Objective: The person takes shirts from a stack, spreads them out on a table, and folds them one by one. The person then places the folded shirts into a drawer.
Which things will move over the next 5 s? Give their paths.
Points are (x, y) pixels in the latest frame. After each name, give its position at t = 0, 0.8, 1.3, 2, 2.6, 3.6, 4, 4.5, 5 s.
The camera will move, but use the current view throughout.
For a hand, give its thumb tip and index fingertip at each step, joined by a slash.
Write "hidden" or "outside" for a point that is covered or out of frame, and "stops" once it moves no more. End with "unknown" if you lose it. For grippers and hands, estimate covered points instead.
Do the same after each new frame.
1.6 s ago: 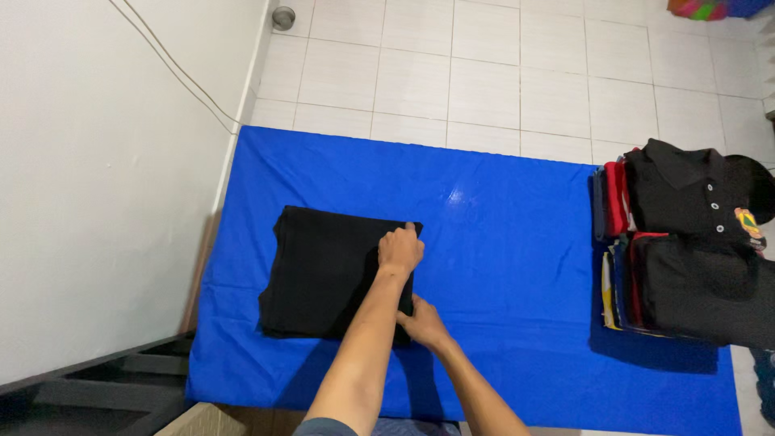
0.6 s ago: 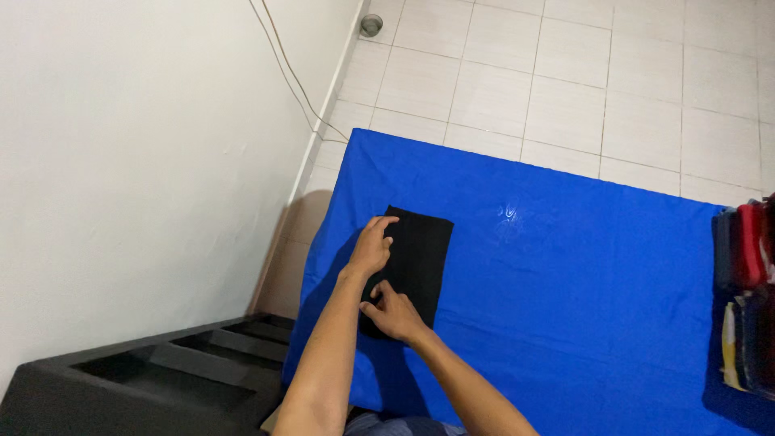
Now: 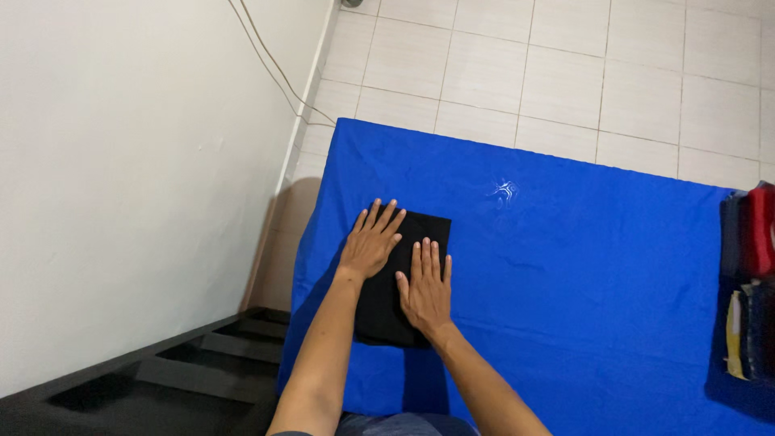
black FALLENANGEL t-shirt: (400, 279) (400, 279) (409, 283) (543, 235) (548, 288) (563, 310) outside outside outside
left hand: (398, 237)/(402, 211) (387, 294)/(388, 261) (421, 237)/(434, 215) (498, 226)/(497, 209) (490, 298)/(506, 280) (520, 308)/(513, 295) (727, 332)/(710, 288) outside outside
right hand: (400, 273)/(419, 244) (399, 317)/(413, 280) (424, 313)/(449, 298) (594, 281)/(590, 248) (581, 328)/(589, 293) (618, 313)/(608, 302) outside outside outside

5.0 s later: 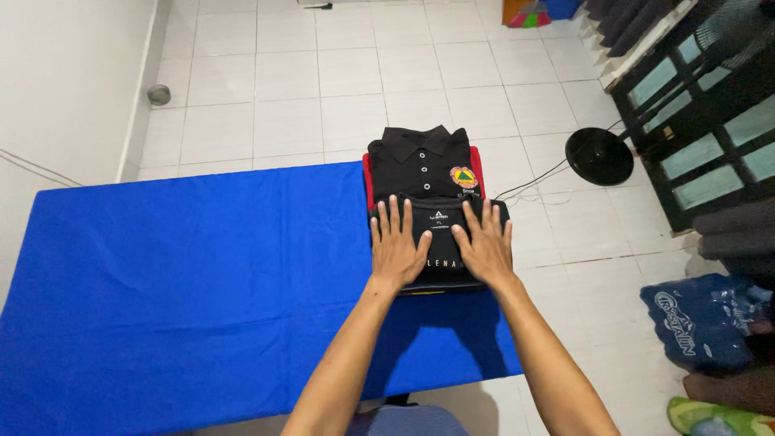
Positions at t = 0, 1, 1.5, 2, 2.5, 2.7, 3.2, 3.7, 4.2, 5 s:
black FALLENANGEL t-shirt: (441, 240) (440, 245) (440, 243) (441, 242) (440, 239) (442, 239) (442, 246) (369, 258) (84, 334) outside
stack of folded shirts: (441, 279) (441, 279) (436, 284) (437, 285) (436, 284) (438, 285) (439, 288) (386, 295) (170, 351) outside
left hand: (428, 234)/(404, 199) (392, 237)/(360, 230) (379, 235)/(380, 242) (384, 235)/(384, 246) (384, 234)/(384, 246) (384, 235)/(382, 247) (382, 240)/(394, 249) (310, 254)/(331, 257) (47, 344)/(111, 327) outside
right hand: (455, 229)/(469, 203) (490, 234)/(514, 222) (497, 233)/(483, 240) (494, 237)/(475, 250) (492, 235)/(470, 253) (496, 236)/(472, 250) (499, 243)/(472, 256) (439, 241)/(418, 256) (215, 266)/(212, 284) (20, 290)/(49, 301)

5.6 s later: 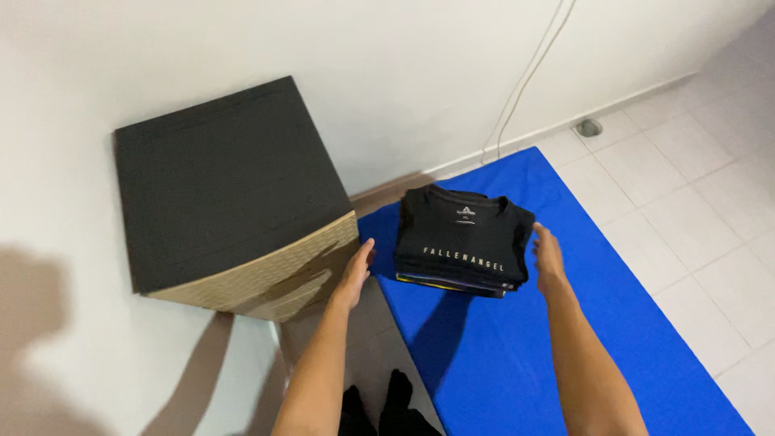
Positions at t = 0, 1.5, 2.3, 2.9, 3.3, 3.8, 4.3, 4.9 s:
black drawer with beige woven front: (257, 266) (241, 246) (255, 298) (259, 354) (272, 378) (291, 398) stops
left hand: (369, 241)/(375, 245) (152, 263)/(112, 267) (207, 313)/(215, 286) (204, 376)/(209, 353) (221, 390)/(222, 372) (265, 304)/(262, 301) (408, 242)/(398, 236) (425, 236)/(406, 244)
right hand: (537, 226)/(538, 229) (330, 213)/(347, 189) (323, 276)/(312, 251) (341, 323)/(333, 297) (356, 345)/(351, 322) (352, 280)/(361, 268) (542, 256)/(558, 255) (528, 256)/(522, 267)

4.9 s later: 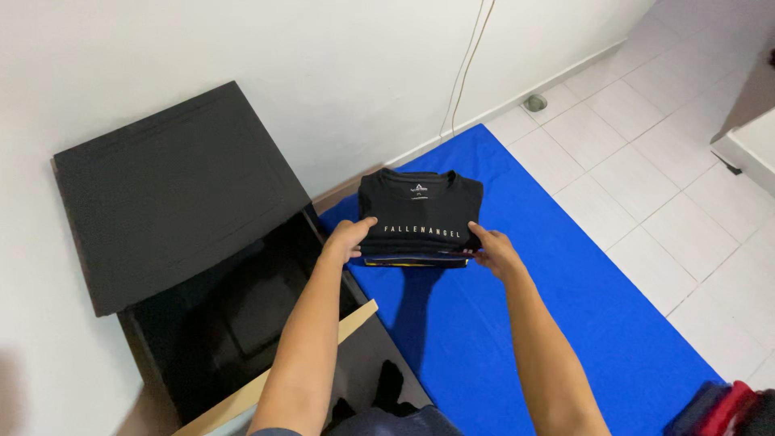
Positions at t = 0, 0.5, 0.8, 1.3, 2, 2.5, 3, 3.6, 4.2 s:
black FALLENANGEL t-shirt: (420, 211) (418, 210) (417, 211) (377, 211) (231, 304) (193, 267) (203, 253) (218, 267) (218, 267)
left hand: (374, 218)/(361, 229) (372, 213)/(374, 218) (374, 206)/(376, 216) (324, 222)/(332, 211) (178, 322)/(180, 321) (146, 275)/(127, 282) (151, 259)/(131, 264) (236, 245)/(235, 236) (370, 219)/(355, 207)
right hand: (472, 224)/(470, 235) (465, 218)/(460, 229) (462, 221)/(458, 224) (428, 203)/(423, 199) (267, 280)/(270, 268) (224, 240)/(254, 227) (234, 230)/(251, 205) (283, 233)/(286, 205) (440, 218)/(449, 204)

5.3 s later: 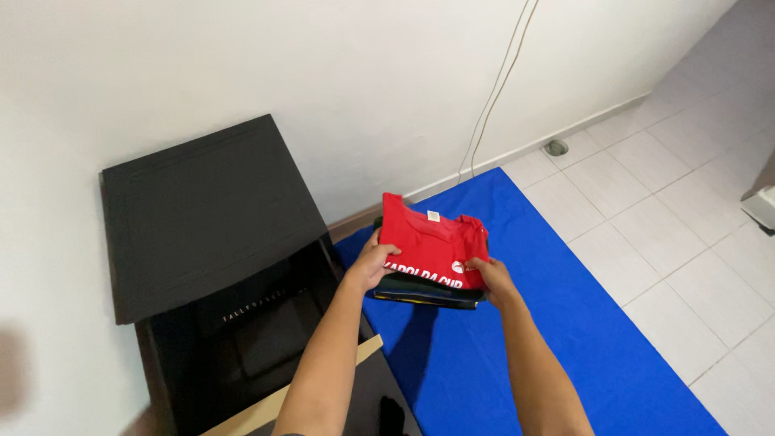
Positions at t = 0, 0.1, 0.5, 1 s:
red printed t-shirt: (430, 247) (427, 240) (343, 240) (236, 326)
left hand: (398, 251)/(394, 229) (394, 245)/(389, 219) (298, 272)/(295, 235) (195, 363)/(194, 329)
right hand: (467, 263)/(466, 263) (467, 256)/(465, 248) (394, 244)/(386, 230) (279, 312)/(267, 297)

